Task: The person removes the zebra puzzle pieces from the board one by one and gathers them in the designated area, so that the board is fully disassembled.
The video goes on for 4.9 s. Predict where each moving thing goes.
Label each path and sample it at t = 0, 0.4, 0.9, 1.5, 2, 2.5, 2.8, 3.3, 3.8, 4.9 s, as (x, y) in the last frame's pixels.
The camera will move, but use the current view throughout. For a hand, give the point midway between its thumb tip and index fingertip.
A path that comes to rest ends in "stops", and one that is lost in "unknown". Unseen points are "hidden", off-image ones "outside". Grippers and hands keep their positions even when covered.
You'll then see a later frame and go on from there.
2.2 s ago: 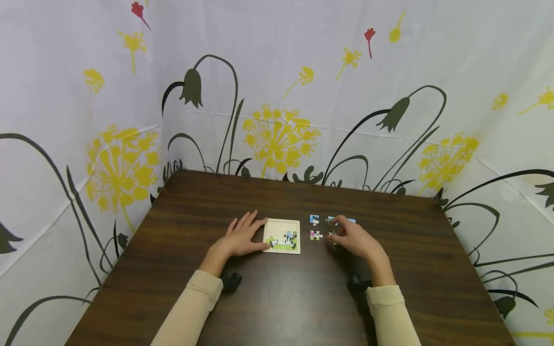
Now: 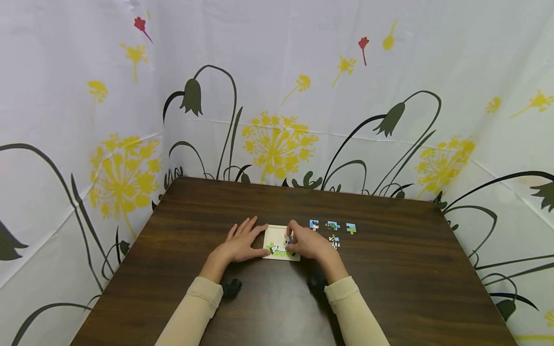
blue and green zebra puzzle piece: (289, 239) (290, 239) (294, 234) (329, 240) (349, 243) stops
right hand: (276, 240) (276, 240) (281, 235) (314, 241) (336, 244) (341, 245) (343, 245) (346, 244) (344, 242) (267, 244)

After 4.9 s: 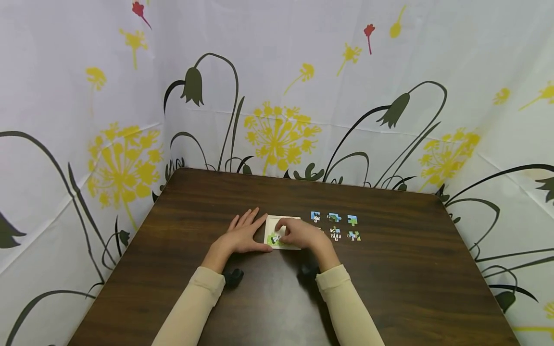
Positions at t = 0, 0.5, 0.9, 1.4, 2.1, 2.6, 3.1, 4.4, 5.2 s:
green corner puzzle piece with black patch: (272, 239) (272, 239) (272, 238) (272, 237) (273, 235) (296, 239) (316, 248) stops
right hand: (268, 235) (265, 236) (263, 236) (264, 233) (264, 229) (287, 237) (306, 243) (308, 250) (289, 237)

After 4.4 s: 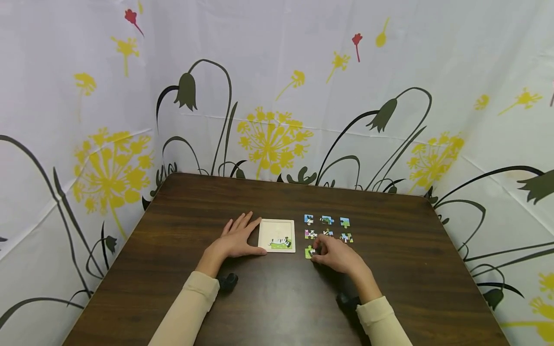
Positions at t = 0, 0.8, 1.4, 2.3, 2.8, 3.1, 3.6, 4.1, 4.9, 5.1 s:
puzzle piece with zebra legs and grass: (278, 244) (278, 244) (276, 243) (273, 243) (272, 242) (272, 240) (272, 241) (274, 237) (304, 232) (314, 236)
right hand: (302, 253) (282, 240) (263, 243) (261, 242) (260, 242) (258, 240) (258, 241) (259, 236) (289, 231) (299, 237)

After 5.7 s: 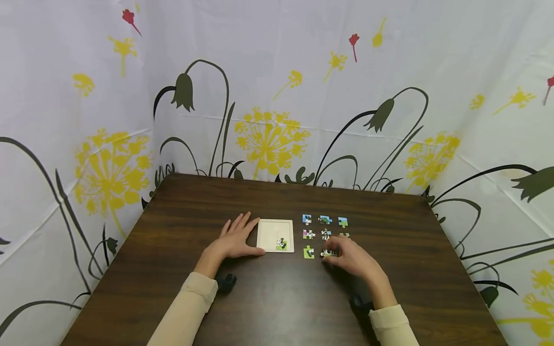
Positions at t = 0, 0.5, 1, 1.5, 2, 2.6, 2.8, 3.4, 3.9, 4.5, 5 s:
green corner puzzle piece with zebra stripes: (281, 244) (281, 244) (281, 244) (281, 244) (281, 244) (281, 245) (281, 244) (288, 243) (312, 248) (339, 245) (349, 253)
right hand: (313, 252) (319, 254) (320, 253) (309, 241) (276, 242) (273, 245) (274, 246) (282, 243) (305, 248) (330, 247) (340, 253)

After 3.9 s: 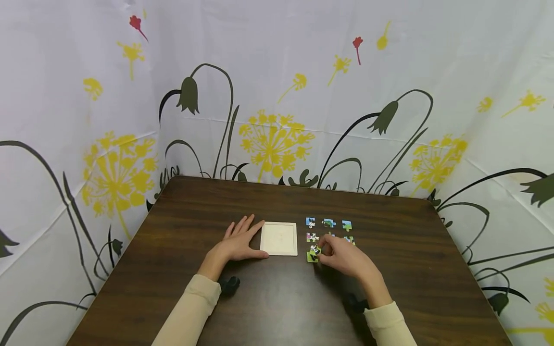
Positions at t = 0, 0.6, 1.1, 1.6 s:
green corner puzzle piece with zebra stripes: (315, 251) (343, 249) (353, 257) (352, 258)
right hand: (309, 251) (334, 251) (344, 257) (340, 258)

